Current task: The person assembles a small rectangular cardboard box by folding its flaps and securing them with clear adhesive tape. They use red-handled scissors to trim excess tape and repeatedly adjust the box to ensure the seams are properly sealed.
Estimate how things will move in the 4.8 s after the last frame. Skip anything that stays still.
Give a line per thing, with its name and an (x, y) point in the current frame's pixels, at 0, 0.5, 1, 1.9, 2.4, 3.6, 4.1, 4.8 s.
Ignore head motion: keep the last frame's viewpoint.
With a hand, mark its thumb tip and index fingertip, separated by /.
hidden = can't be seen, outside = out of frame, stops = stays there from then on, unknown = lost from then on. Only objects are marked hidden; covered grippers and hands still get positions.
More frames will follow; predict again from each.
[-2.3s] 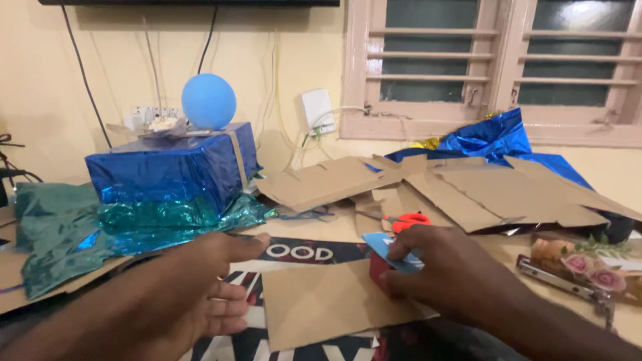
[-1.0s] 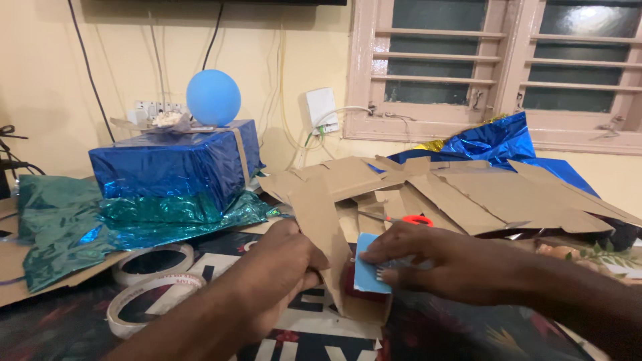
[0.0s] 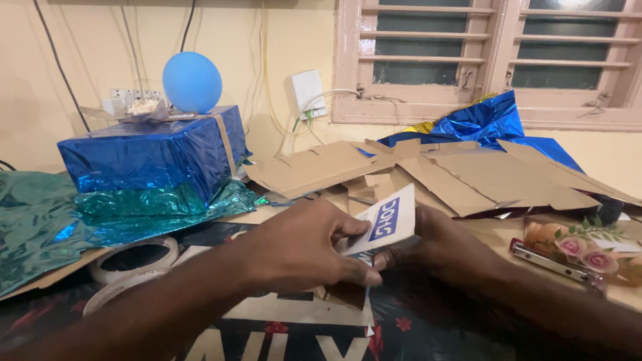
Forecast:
white and blue folded cardboard box: (369, 251) (380, 261) (372, 274) (353, 237) (342, 235) (361, 228) stops
red-handled scissors: (399, 212) (399, 212) (399, 212) (399, 212) (423, 189) (423, 303) (416, 282) (420, 280)
small dark red box: hidden hidden hidden (348, 260) (338, 251) hidden hidden hidden
left hand: (373, 284)/(364, 234) (372, 330)/(345, 282) (371, 224)/(353, 233) (354, 218)/(350, 229) (336, 214)/(350, 225) (362, 205)/(361, 218) (362, 208)/(360, 225) (346, 207)/(348, 224)
right hand: (385, 261)/(376, 230) (428, 254)/(413, 235) (391, 263)/(389, 272) (408, 200)/(407, 188) (428, 176)/(422, 205) (408, 243)/(393, 310) (423, 336)/(401, 295) (422, 334)/(388, 277)

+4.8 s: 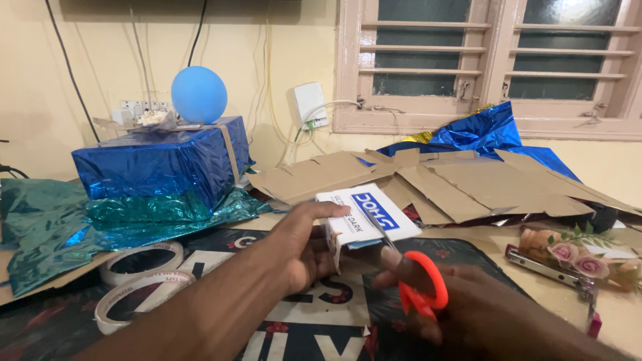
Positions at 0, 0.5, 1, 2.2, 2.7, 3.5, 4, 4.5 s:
white and blue folded cardboard box: (356, 227) (357, 226) (359, 224) (354, 222) (373, 254) (344, 256) (337, 223) (337, 201)
red-handled scissors: (406, 267) (405, 261) (396, 249) (471, 262) (449, 190) (495, 290) (449, 249) (445, 213)
left hand: (344, 209)/(347, 225) (348, 209)/(347, 224) (346, 213)/(348, 228) (337, 205)/(343, 223) (380, 238)/(380, 251) (347, 248)/(349, 258) (343, 214)/(345, 220) (341, 195)/(342, 207)
right hand: (415, 326)/(384, 274) (402, 243)/(409, 292) (382, 217)/(410, 285) (464, 266)/(450, 270) (443, 204)/(443, 199) (501, 266)/(488, 329) (472, 227)/(459, 276) (453, 202)/(439, 243)

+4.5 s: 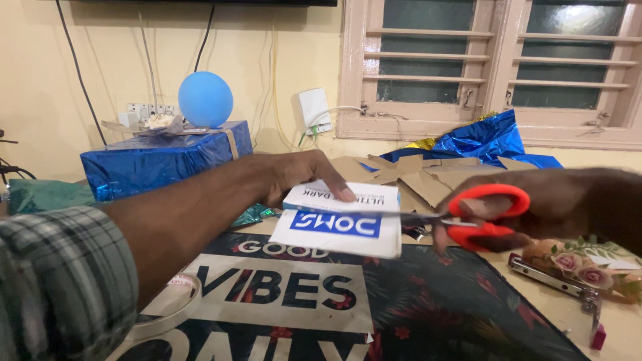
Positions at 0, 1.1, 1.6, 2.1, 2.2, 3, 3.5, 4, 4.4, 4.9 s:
white and blue folded cardboard box: (342, 205) (356, 224) (314, 208) (321, 226) (326, 226) (377, 250) (374, 260) (364, 255) (364, 258) (361, 262)
red-handled scissors: (451, 219) (428, 243) (490, 270) (513, 296) stops
clear tape roll: (150, 263) (150, 263) (150, 263) (150, 263) (150, 263) (150, 263) (150, 263) (150, 263) (189, 252) (242, 237)
left hand: (346, 198)/(347, 210) (357, 216)/(356, 223) (313, 187)/(323, 208) (330, 208)/(330, 220) (333, 211)/(331, 221) (388, 241)/(375, 254) (341, 248)/(307, 233) (161, 259)/(150, 270) (158, 271)/(167, 261) (260, 219)/(273, 218)
right hand: (459, 208)/(444, 248) (444, 249)/(433, 266) (506, 290)/(492, 282) (374, 330)/(371, 293) (367, 360)/(354, 311) (401, 221)/(406, 228) (394, 234)/(396, 232) (378, 231)/(383, 236) (379, 234)/(389, 241) (374, 244)/(383, 232)

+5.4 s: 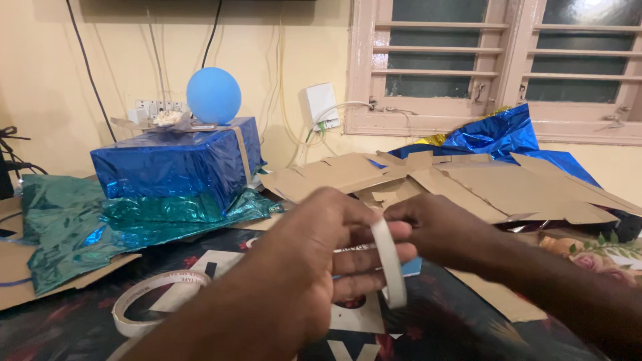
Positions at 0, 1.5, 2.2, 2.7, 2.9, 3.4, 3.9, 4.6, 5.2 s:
white and blue folded cardboard box: (386, 261) (386, 261) (386, 261) (386, 261) (386, 261) (371, 254) (382, 242) (390, 158) (403, 184)
clear tape roll: (389, 263) (415, 288) (400, 288) (408, 298) (409, 296) (412, 297) (398, 290) (373, 209) (387, 234)
left hand: (368, 221)/(378, 222) (399, 230)/(401, 244) (378, 232)/(398, 245) (373, 246)/(381, 250) (374, 238)/(388, 248) (375, 240)/(390, 249) (378, 226)/(389, 247) (377, 185)/(374, 230) (323, 195)/(365, 190)
right hand: (383, 241)/(383, 241) (352, 233)/(353, 229) (355, 232)/(358, 232) (366, 230)/(360, 230) (370, 232)/(364, 228) (398, 255)/(358, 242) (402, 262)/(376, 244) (403, 155)/(402, 173) (416, 177)/(389, 176)

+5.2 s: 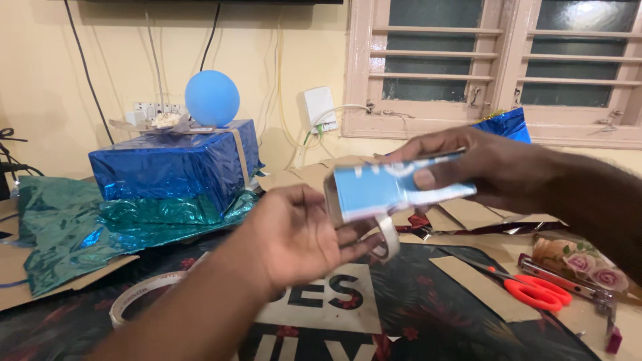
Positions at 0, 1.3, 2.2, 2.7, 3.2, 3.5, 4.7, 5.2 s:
white and blue folded cardboard box: (399, 187) (382, 207) (379, 207) (380, 217) (375, 254) stops
red-handled scissors: (516, 284) (516, 284) (516, 284) (516, 284) (516, 284) (523, 297) (373, 272) (410, 306)
clear tape roll: (384, 237) (325, 187) (336, 294) (276, 253) (271, 271) stops
left hand: (320, 197)/(362, 193) (273, 138)/(332, 185) (337, 239)/(362, 271) (318, 212)/(321, 233) (316, 244)/(314, 259) (319, 250)/(314, 265) stops
right hand: (412, 180)/(385, 179) (409, 217)/(393, 158) (381, 211)/(382, 184) (379, 225)/(393, 201) (489, 254)/(495, 243) (549, 303)/(540, 288) (376, 242)/(392, 299) (410, 319)/(411, 318)

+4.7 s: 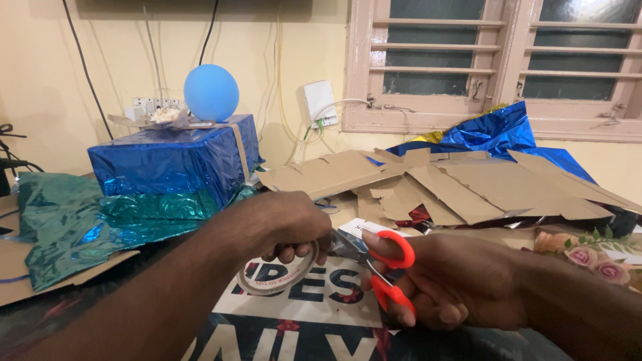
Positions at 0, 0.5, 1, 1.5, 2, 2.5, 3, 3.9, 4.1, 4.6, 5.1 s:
white and blue folded cardboard box: (369, 241) (369, 241) (369, 241) (372, 243) (381, 243) (375, 244) (366, 249) (346, 255) stops
red-handled scissors: (377, 267) (413, 301) (395, 305) (395, 305) (395, 305) (395, 305) (395, 305) (405, 307) (479, 314) (500, 308) (500, 308)
clear tape roll: (278, 265) (275, 266) (272, 267) (272, 267) (275, 267) (274, 268) (267, 268) (270, 259) (281, 257) (320, 260) (343, 270)
left hand: (321, 246)/(319, 260) (318, 244)/(314, 259) (315, 249)/(312, 257) (314, 249)/(311, 258) (317, 249)/(315, 259) (317, 249)/(315, 259) (311, 236)/(309, 255) (307, 221)/(310, 238) (310, 213)/(320, 233) (360, 207)/(365, 233) (364, 222)/(368, 252)
right hand: (379, 238)/(395, 294) (413, 315)/(414, 313) (397, 249)/(385, 236) (376, 233)/(368, 206) (363, 244)/(372, 208) (364, 239)/(355, 221) (371, 242)/(368, 231) (398, 318)/(430, 288) (463, 320)/(463, 283) (369, 200)/(372, 223) (383, 197)/(380, 211)

